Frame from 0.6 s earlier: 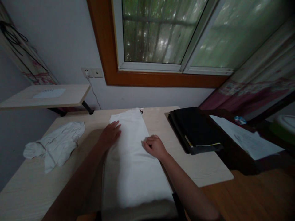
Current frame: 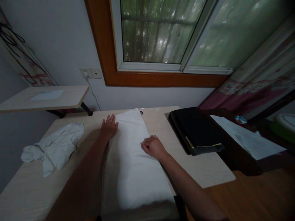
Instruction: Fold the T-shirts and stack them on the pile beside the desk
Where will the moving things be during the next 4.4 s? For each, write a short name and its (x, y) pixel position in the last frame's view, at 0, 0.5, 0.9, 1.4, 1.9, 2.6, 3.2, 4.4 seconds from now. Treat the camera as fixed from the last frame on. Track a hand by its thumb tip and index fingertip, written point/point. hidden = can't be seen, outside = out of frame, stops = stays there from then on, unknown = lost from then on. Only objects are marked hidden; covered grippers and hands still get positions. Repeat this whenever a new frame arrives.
left hand: (117, 123)/(116, 116) (117, 123)/(116, 116) (117, 123)/(115, 116) (114, 122)/(114, 115) (112, 132)/(115, 130) (113, 141)/(117, 133) (114, 128)/(117, 123) (102, 158)/(110, 153)
right hand: (142, 144)/(146, 149) (122, 130)/(120, 123) (132, 118)/(133, 112) (143, 119)/(142, 114) (145, 133)/(143, 126) (147, 134)/(145, 127) (146, 122)/(145, 117) (153, 151)/(147, 144)

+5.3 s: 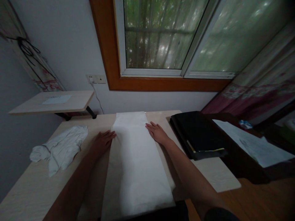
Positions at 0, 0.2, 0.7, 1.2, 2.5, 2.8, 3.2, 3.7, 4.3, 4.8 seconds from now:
white T-shirt: (135, 162) (135, 162) (135, 162) (134, 162) (134, 159) (132, 143) (131, 142) (131, 149) stops
left hand: (110, 140)/(116, 135) (110, 142)/(116, 136) (108, 155)/(115, 147) (110, 166)/(119, 162) (109, 172)/(107, 178) (108, 146)/(110, 149) (109, 148)/(107, 138) (108, 165)/(112, 148) (108, 143)/(110, 141) (113, 146)/(108, 135)
right hand: (150, 131)/(145, 127) (150, 131)/(145, 126) (158, 143)/(149, 139) (154, 165)/(150, 160) (160, 167)/(161, 169) (151, 137)/(151, 140) (150, 144)/(150, 135) (156, 164)/(150, 148) (151, 135)/(151, 137) (149, 140)/(151, 134)

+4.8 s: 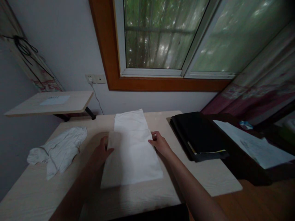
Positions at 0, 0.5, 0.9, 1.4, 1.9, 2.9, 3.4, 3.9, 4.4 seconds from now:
white T-shirt: (131, 150) (131, 166) (131, 167) (132, 167) stops
right hand: (150, 141)/(151, 135) (152, 155)/(151, 147) (149, 146)/(149, 139) (149, 146)/(148, 139) (149, 145)/(147, 142) stops

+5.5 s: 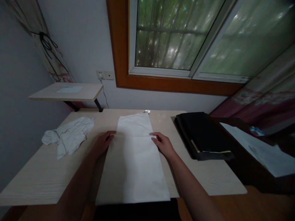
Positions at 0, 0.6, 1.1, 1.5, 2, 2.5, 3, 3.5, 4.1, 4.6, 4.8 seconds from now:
white T-shirt: (134, 159) (133, 159) (134, 159) (134, 159) (134, 146) (133, 149) (136, 158) (135, 155) stops
left hand: (113, 136)/(116, 132) (113, 136)/(115, 132) (115, 138)/(116, 133) (115, 138)/(115, 133) (113, 114)/(110, 107) (119, 130)/(115, 119) (118, 133)/(116, 123) (118, 126)/(114, 119) (116, 125)/(116, 118) (129, 131)/(130, 124) (124, 131)/(125, 124)
right hand: (153, 139)/(151, 135) (153, 138)/(152, 135) (153, 138)/(151, 135) (155, 137)/(152, 135) (157, 115)/(158, 110) (151, 126)/(153, 119) (154, 130)/(153, 124) (151, 124)/(151, 118) (152, 121)/(151, 116) (138, 127)/(139, 120) (143, 127)/(145, 120)

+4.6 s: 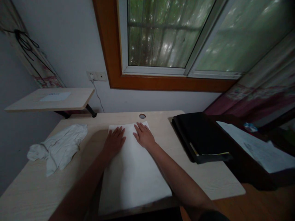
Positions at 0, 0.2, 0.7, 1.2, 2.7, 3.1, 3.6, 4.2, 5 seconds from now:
white T-shirt: (132, 165) (132, 165) (132, 166) (132, 167) (127, 127) (127, 161) (128, 171) (129, 164) (130, 163)
left hand: (125, 139)/(126, 130) (120, 139)/(120, 131) (110, 150)/(108, 140) (110, 147)/(104, 138) (108, 134)/(97, 117) (108, 167)/(115, 153) (102, 138)/(101, 133) (112, 133)/(103, 121) (113, 135)/(107, 120)
right hand: (134, 134)/(135, 126) (140, 133)/(141, 125) (152, 142)/(151, 135) (149, 142)/(151, 134) (155, 131)/(157, 119) (154, 161)/(150, 155) (151, 134)/(148, 132) (146, 133)/(147, 124) (145, 132)/(143, 124)

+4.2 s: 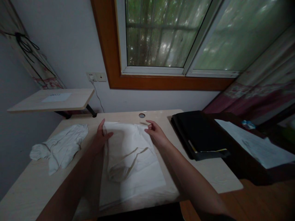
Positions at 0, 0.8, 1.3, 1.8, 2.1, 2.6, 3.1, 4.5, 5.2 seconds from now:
white T-shirt: (130, 161) (130, 160) (129, 160) (129, 160) (129, 160) (129, 160) (129, 160) (129, 145) (130, 146)
left hand: (112, 132)/(104, 121) (113, 133)/(107, 119) (124, 132)/(127, 125) (120, 131)/(119, 124) (113, 130)/(113, 124) (108, 139)/(111, 133) (111, 152)/(115, 144) (111, 161)/(116, 157) (109, 161)/(111, 161)
right hand: (146, 131)/(147, 122) (145, 131)/(142, 123) (137, 129)/(134, 121) (135, 129)/(137, 122) (140, 129)/(142, 122) (146, 136)/(145, 130) (150, 145)/(147, 139) (152, 160)/(149, 155) (156, 160)/(154, 163)

